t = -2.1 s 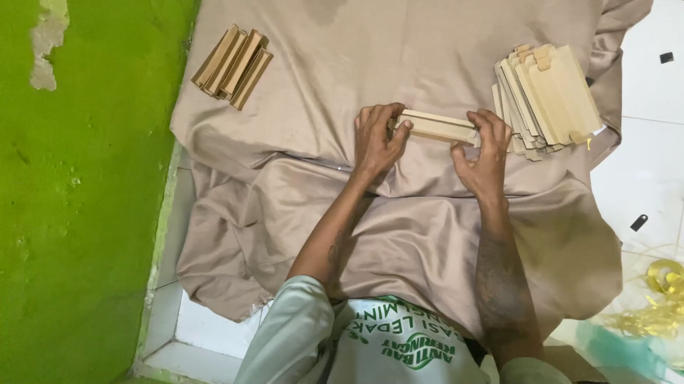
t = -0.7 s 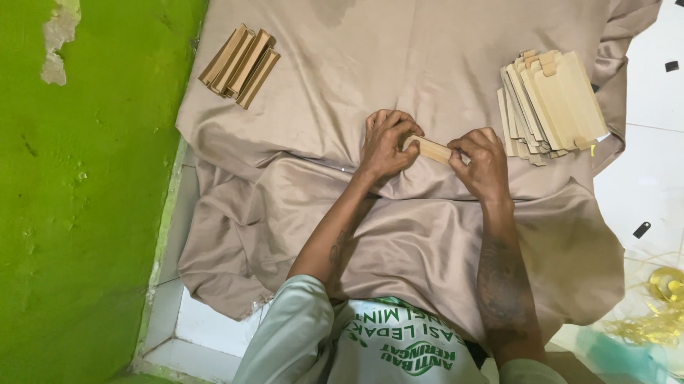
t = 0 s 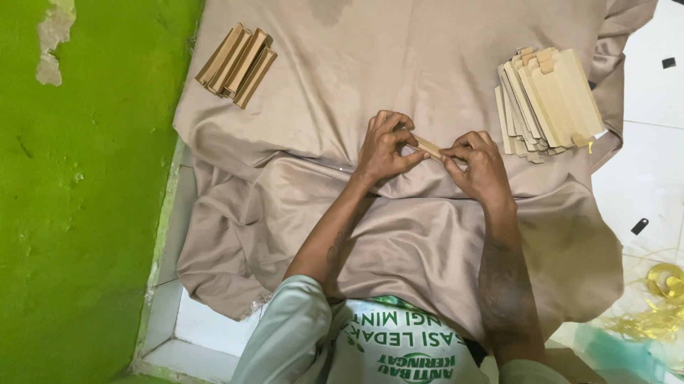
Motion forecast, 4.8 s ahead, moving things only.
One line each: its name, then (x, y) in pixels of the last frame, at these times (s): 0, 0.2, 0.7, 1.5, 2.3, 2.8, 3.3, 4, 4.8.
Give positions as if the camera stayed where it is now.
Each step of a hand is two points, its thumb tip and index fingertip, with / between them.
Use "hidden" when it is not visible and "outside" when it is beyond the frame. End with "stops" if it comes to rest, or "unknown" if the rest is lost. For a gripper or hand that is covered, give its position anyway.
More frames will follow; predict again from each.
left hand: (426, 155)/(414, 147) (430, 154)/(417, 141) (428, 150)/(415, 144) (424, 142)/(420, 127) (414, 137)/(422, 129) (423, 151)/(421, 142) (424, 145)/(423, 140) (423, 138)/(423, 136) (424, 138)/(422, 137)
right hand: (445, 160)/(445, 156) (436, 170)/(442, 157) (441, 161)/(441, 158) (448, 152)/(450, 144) (450, 149)/(450, 145) (445, 158)/(445, 154) (448, 154)/(444, 148) (467, 153)/(463, 147) (467, 143)/(475, 140)

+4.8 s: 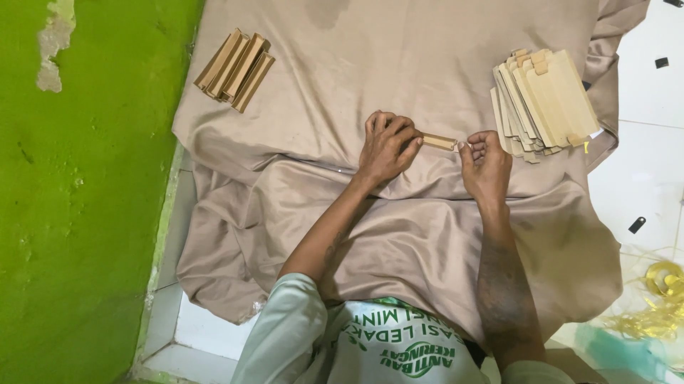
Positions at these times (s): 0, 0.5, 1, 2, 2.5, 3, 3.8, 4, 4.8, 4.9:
brown cardboard box blank: (430, 140) (426, 141) (429, 145) (432, 141) (431, 138) (429, 139) (430, 144) (433, 144) (436, 154) (437, 152)
left hand: (421, 140)/(419, 139) (422, 142)/(420, 142) (428, 150)/(429, 137) (411, 149)/(419, 137) (422, 142)/(423, 132) (422, 143)/(422, 132) (426, 154)/(427, 139) (425, 150)/(426, 143) (418, 154)/(418, 146) (419, 152)/(419, 146)
right hand: (463, 144)/(472, 141) (452, 147)/(462, 138) (449, 148)/(455, 145) (454, 152)/(455, 135) (460, 150)/(466, 141) (461, 145)/(462, 135) (454, 147)/(458, 136) (455, 147)/(454, 137) (438, 163)/(441, 147) (443, 162)/(443, 147)

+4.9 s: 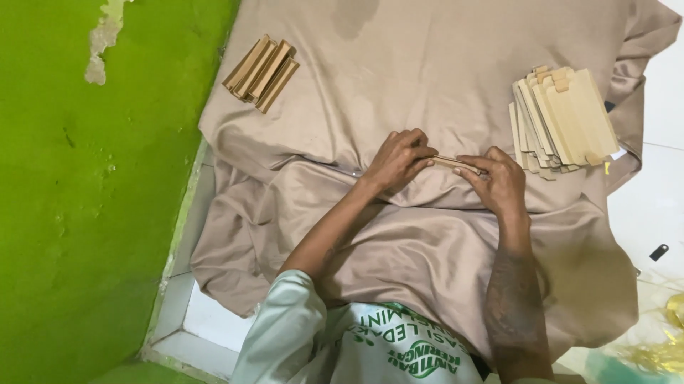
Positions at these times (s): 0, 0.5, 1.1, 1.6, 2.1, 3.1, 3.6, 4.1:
brown cardboard box blank: (452, 163) (354, 103) (272, 72) stops
brown cardboard box blank: (580, 117) (580, 117) (580, 117) (580, 117) (580, 117) (534, 124) (452, 137) (454, 138)
left hand: (434, 162)/(435, 156) (331, 119)/(332, 111) (313, 102)/(298, 85) (378, 167)/(359, 119) (424, 135)/(405, 101) (440, 157)/(424, 106) (420, 152)/(421, 138) (419, 149)/(425, 140)
right hand: (458, 173)/(459, 159) (472, 178)/(482, 155) (450, 188)/(452, 168) (450, 206)/(453, 154) (547, 166)/(578, 132) (532, 153)/(523, 149) (467, 169)/(474, 151) (468, 161)/(466, 152)

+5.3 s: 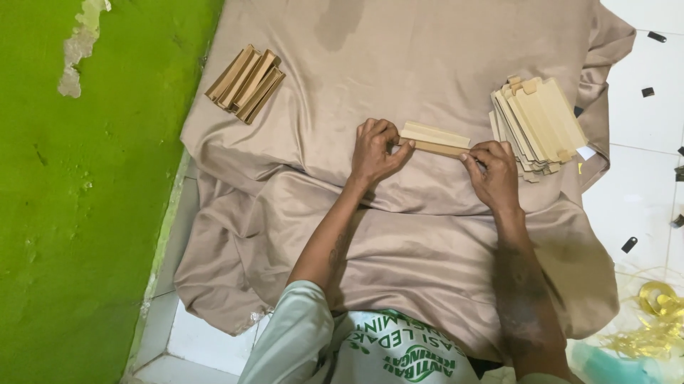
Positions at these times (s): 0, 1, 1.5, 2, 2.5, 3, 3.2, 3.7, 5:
left hand: (411, 146)/(396, 148) (409, 147)/(406, 135) (415, 159)/(411, 149) (416, 151)/(401, 147) (404, 142)/(406, 137) (396, 139)/(404, 139) (401, 155)/(402, 144) (403, 150)/(398, 136) (412, 150)/(395, 146)
right hand: (463, 156)/(467, 158) (460, 161)/(470, 151) (452, 168)/(456, 160) (442, 158)/(462, 166) (456, 158)/(465, 154) (459, 162)/(453, 159) (446, 162)/(449, 153) (454, 157)/(462, 158) (443, 158)/(463, 161)

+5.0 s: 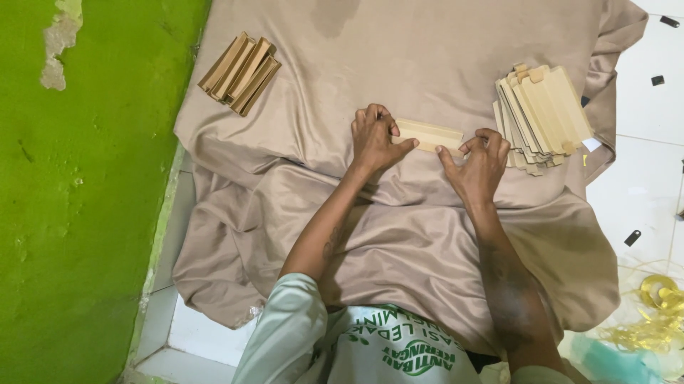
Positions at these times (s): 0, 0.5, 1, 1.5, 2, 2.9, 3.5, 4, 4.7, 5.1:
brown cardboard box blank: (427, 137) (425, 136) (429, 137) (423, 144) (416, 133) (421, 145) (416, 161) (411, 160) (419, 156) (417, 162)
left hand: (412, 144)/(394, 140) (397, 141)/(392, 128) (397, 146)/(395, 135) (406, 158)/(397, 151) (402, 149)/(402, 144) (397, 146)/(385, 143) (402, 154)/(398, 151) (391, 155)/(399, 145) (390, 151)/(392, 147) (387, 157)/(386, 157)
right hand: (443, 151)/(464, 155) (447, 156)/(463, 155) (455, 160)/(461, 136) (435, 165)/(443, 147) (436, 161)/(428, 154) (440, 152)/(454, 146) (434, 157)/(442, 161) (432, 157)/(439, 157) (451, 152)/(444, 152) (453, 169)/(442, 164)

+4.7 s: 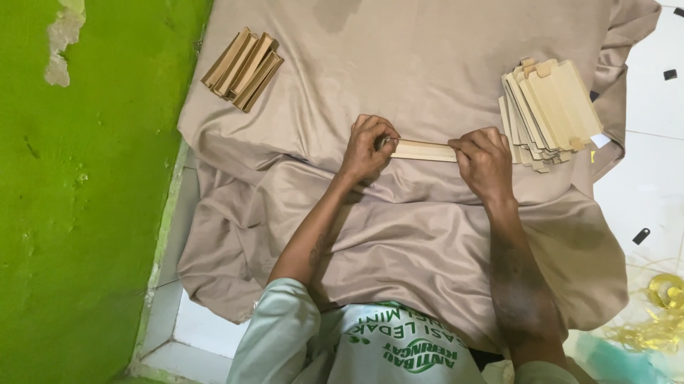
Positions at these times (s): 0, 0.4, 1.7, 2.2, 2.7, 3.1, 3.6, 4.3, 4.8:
left hand: (395, 146)/(396, 142) (392, 152)/(391, 152) (402, 168)/(418, 154) (396, 165)/(400, 154) (398, 158)/(404, 144) (398, 148)/(395, 148) (392, 163)/(396, 157) (388, 150)/(400, 139) (386, 157)/(387, 148)
right hand: (457, 147)/(450, 147) (459, 164)/(448, 159) (448, 170)/(424, 161) (459, 167)/(458, 146) (450, 156)/(449, 151) (447, 163)/(449, 160) (454, 180)/(442, 171) (447, 159)/(447, 157) (444, 167)/(445, 156)

